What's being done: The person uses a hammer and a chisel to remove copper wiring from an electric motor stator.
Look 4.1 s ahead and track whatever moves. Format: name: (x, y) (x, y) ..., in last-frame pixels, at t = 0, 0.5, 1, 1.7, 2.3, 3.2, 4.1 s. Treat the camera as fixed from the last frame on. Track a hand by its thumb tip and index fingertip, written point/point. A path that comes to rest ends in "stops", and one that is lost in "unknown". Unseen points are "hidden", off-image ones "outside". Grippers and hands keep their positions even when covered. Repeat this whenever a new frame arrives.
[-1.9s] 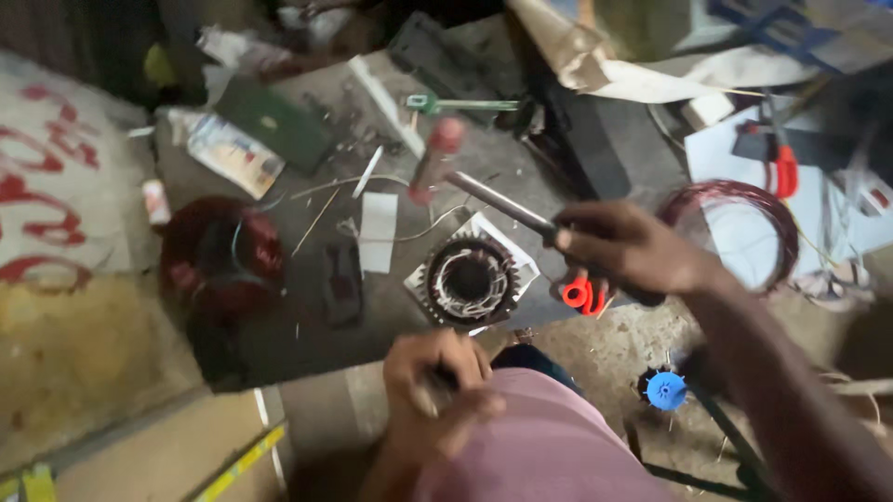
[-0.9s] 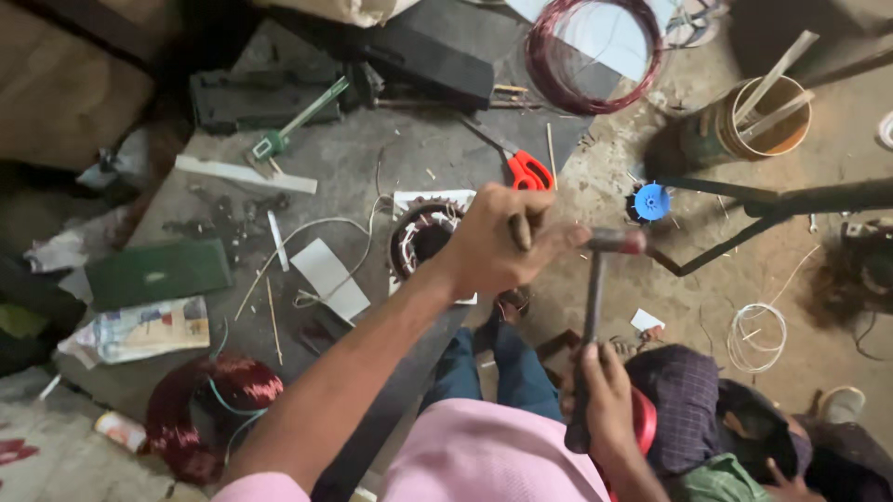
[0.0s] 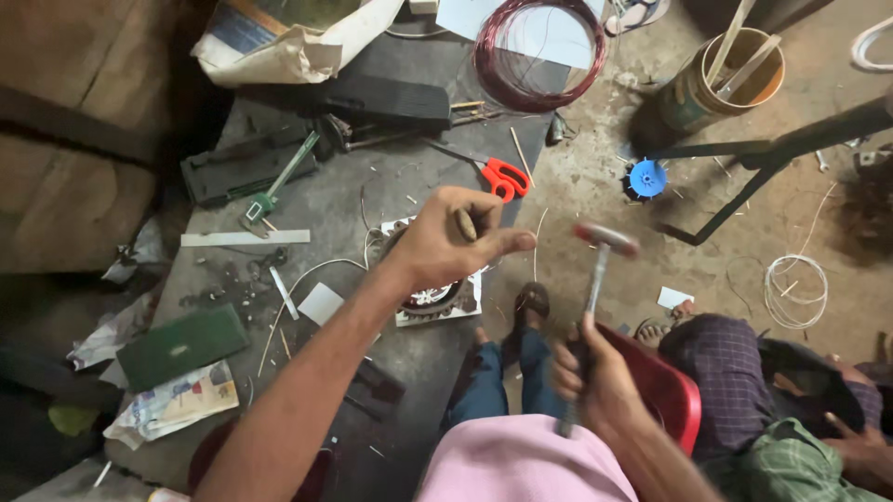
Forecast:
red-tipped hammer with black grip: (590, 312) (470, 341) (470, 345) (495, 337) (462, 318) (511, 294) (496, 283)
flat chisel with dark wrapped band: (465, 226) (467, 223) (451, 224) (454, 223) (463, 210) (402, 226) (379, 214)
left hand: (533, 240)/(470, 245) (537, 246)/(475, 250) (516, 234)/(471, 245) (514, 225)/(471, 237) (510, 211)/(487, 229) (466, 200)/(442, 219) (435, 205)/(413, 224)
right hand: (589, 310)/(568, 326) (435, 358)/(431, 359) (430, 345)/(426, 363) (462, 332)/(454, 354) (453, 322)/(452, 338) (494, 296)/(483, 313) (495, 296)/(504, 317)

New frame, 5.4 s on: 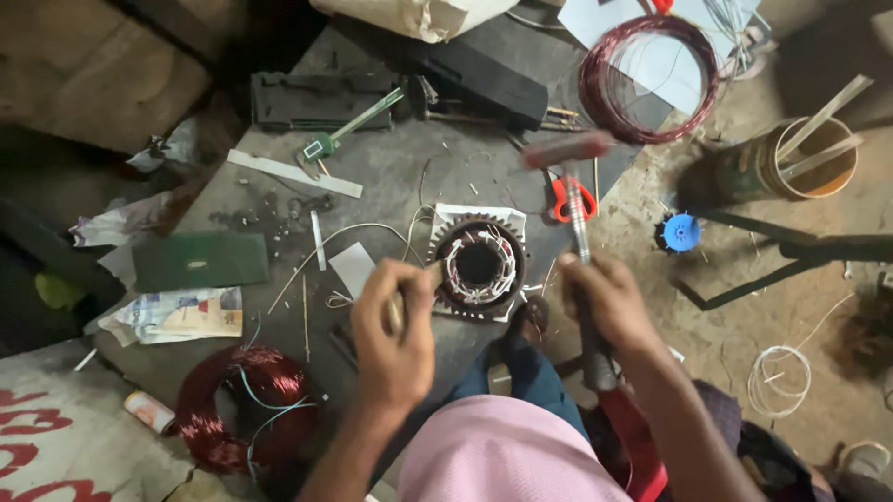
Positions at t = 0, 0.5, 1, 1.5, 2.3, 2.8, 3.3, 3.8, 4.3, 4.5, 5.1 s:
red-tipped hammer with black grip: (583, 254) (625, 329) (599, 332) (582, 351) (535, 216) (516, 236) (492, 190) (504, 265) (512, 234) (539, 254) (477, 227)
flat chisel with dark wrapped band: (398, 310) (416, 308) (398, 252) (413, 319) (396, 305) (387, 320) (404, 330) (442, 361) (474, 367) (478, 365) (499, 364)
left hand: (428, 280)/(425, 298) (418, 296)/(425, 308) (384, 212)/(402, 239) (420, 276)/(428, 300) (412, 284)/(420, 314) (397, 292)/(413, 313) (415, 319)/(416, 343) (478, 366)/(456, 372) (546, 402)/(497, 401) (546, 408)/(500, 406) (570, 400)/(525, 399)
right hand: (568, 266)/(566, 288) (618, 328)/(608, 348) (591, 346)/(583, 358) (585, 358)/(576, 374) (530, 237)/(538, 240) (517, 229)/(527, 223) (496, 223)/(509, 216) (512, 251)/(525, 248) (525, 261)/(531, 251) (550, 259)/(560, 247) (495, 259)/(501, 249)

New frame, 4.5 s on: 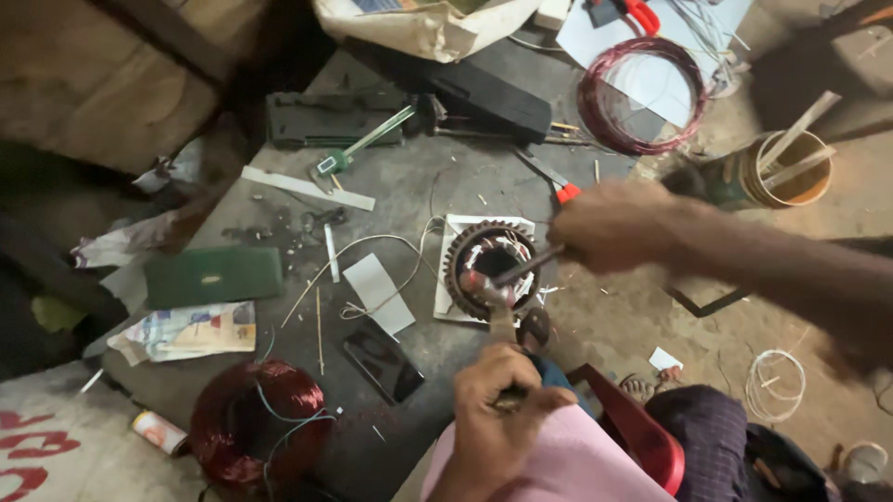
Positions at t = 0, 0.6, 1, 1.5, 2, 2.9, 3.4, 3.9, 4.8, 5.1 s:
red-tipped hammer with black grip: (551, 255) (494, 229) (549, 279) (695, 240) (691, 305) (639, 291) (570, 278) (545, 272) (611, 314) (619, 314)
flat chisel with dark wrapped band: (505, 357) (524, 357) (544, 354) (571, 323) (452, 180) (504, 188) (498, 210) (457, 253) (486, 186) (544, 208)
left hand: (574, 394)/(527, 397) (596, 386)/(550, 390) (644, 386)/(588, 375) (682, 363)/(631, 349) (504, 166)/(475, 191) (567, 163)/(531, 209) (544, 181)/(531, 215) (493, 230)/(475, 263) (566, 148)/(530, 209) (616, 190)/(572, 231)
right hand: (563, 260)/(571, 249) (513, 259)/(517, 250) (568, 291)/(563, 275) (696, 256)/(686, 260) (689, 314)/(674, 312) (640, 297)/(626, 295) (571, 274)/(558, 274) (544, 275)/(535, 272) (611, 318)/(598, 313) (617, 319)/(603, 315)

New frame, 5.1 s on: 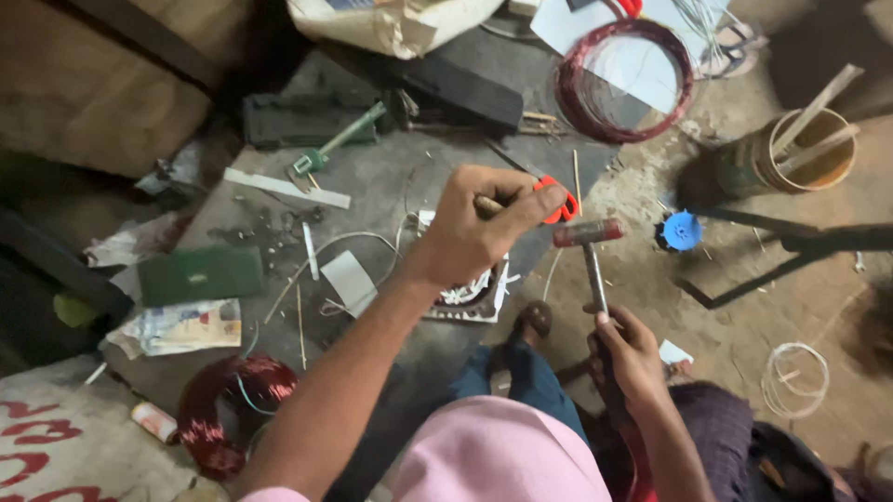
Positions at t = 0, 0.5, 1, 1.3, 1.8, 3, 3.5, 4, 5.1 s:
red-tipped hammer with black grip: (601, 310) (604, 319) (592, 306) (598, 308) (619, 312) (547, 290) (552, 285) (586, 296) (578, 292)
flat chisel with dark wrapped band: (487, 208) (524, 232) (441, 220) (480, 188) (361, 239) (436, 261) (483, 265) (379, 258) (270, 200)
left hand: (560, 188)/(520, 231) (570, 230)/(523, 256) (477, 222)/(443, 246) (497, 177)/(471, 217) (305, 192)/(339, 217) (444, 227)/(433, 257) (481, 232)/(476, 249) (363, 234)/(386, 253) (246, 182)/(227, 174)
right hand: (598, 315)/(586, 311) (595, 323)/(583, 318) (576, 316)/(566, 309) (578, 315)/(567, 310) (593, 314)/(581, 307) (526, 291)/(523, 278) (528, 291)/(524, 276) (566, 302)/(563, 283) (557, 318)/(560, 289)

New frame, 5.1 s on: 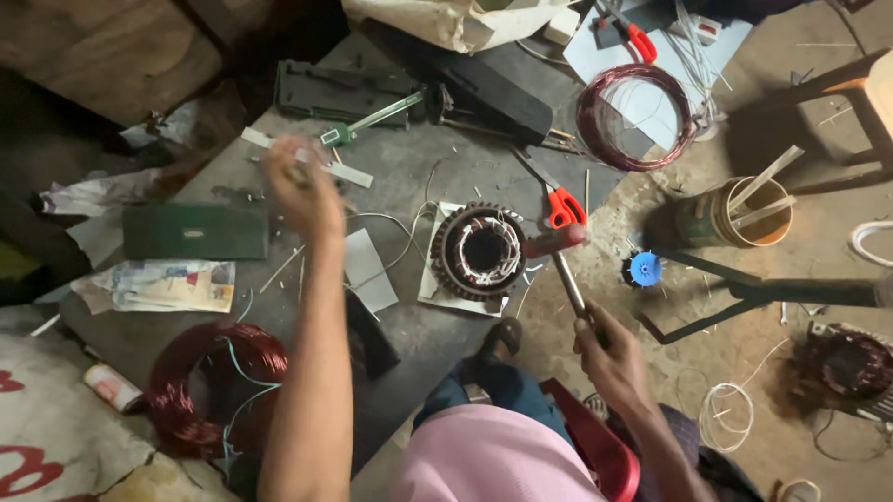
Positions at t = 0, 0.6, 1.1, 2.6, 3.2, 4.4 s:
red-tipped hammer with black grip: (579, 310) (563, 287) (570, 288) (513, 210) stops
flat chisel with dark wrapped band: (304, 174) (401, 199) stops
round finned motor stator: (480, 251) (471, 257) (475, 253) (516, 261) (480, 256) (483, 252)
left hand: (314, 145)/(286, 136) (467, 253)/(448, 229) (465, 248)/(456, 231) (484, 270)/(470, 243) (480, 275)/(452, 256) (478, 263)/(455, 240)
right hand: (581, 324)/(584, 298) (599, 314)/(563, 276) (599, 314)/(564, 276) (505, 272)/(534, 245) (481, 258)/(473, 219) (495, 272)/(516, 242)

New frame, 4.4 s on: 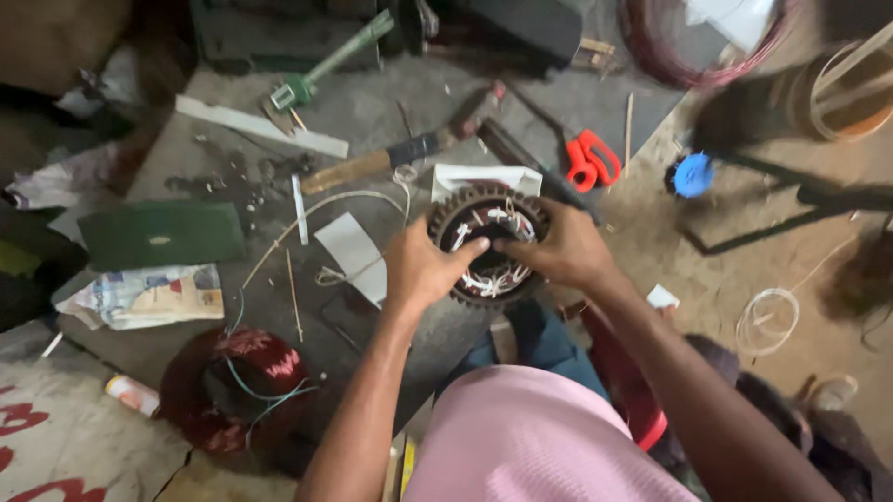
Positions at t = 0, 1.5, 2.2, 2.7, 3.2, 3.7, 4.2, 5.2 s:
left hand: (482, 251)/(452, 219) (496, 230)/(484, 179) (485, 266)/(445, 222) (478, 266)/(440, 237) (487, 283)/(472, 264) (420, 254)/(413, 242) (464, 240)/(429, 215) (438, 236)/(414, 203)
right hand: (502, 257)/(525, 211) (500, 243)/(518, 188) (501, 263)/(542, 221) (504, 261)/(531, 234) (505, 277)/(514, 261) (572, 218)/(564, 210) (511, 238)/(530, 218) (511, 234)/(524, 215)

